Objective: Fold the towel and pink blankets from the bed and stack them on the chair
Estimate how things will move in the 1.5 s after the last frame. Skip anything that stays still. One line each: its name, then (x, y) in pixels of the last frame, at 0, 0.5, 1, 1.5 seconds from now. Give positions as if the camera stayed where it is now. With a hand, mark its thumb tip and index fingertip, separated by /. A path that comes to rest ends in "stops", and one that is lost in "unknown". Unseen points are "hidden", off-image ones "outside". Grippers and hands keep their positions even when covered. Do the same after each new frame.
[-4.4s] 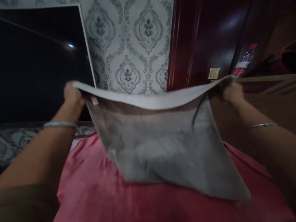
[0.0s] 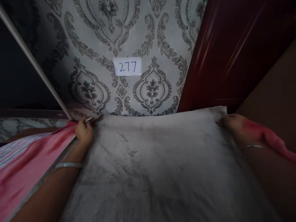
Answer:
grey towel: (158, 169) (153, 170) (160, 198) (160, 198)

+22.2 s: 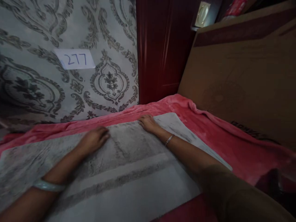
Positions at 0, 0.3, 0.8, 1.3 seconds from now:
right hand: (140, 122)/(138, 121) (168, 117)/(166, 115) (171, 113)/(171, 113) (178, 120)/(179, 122)

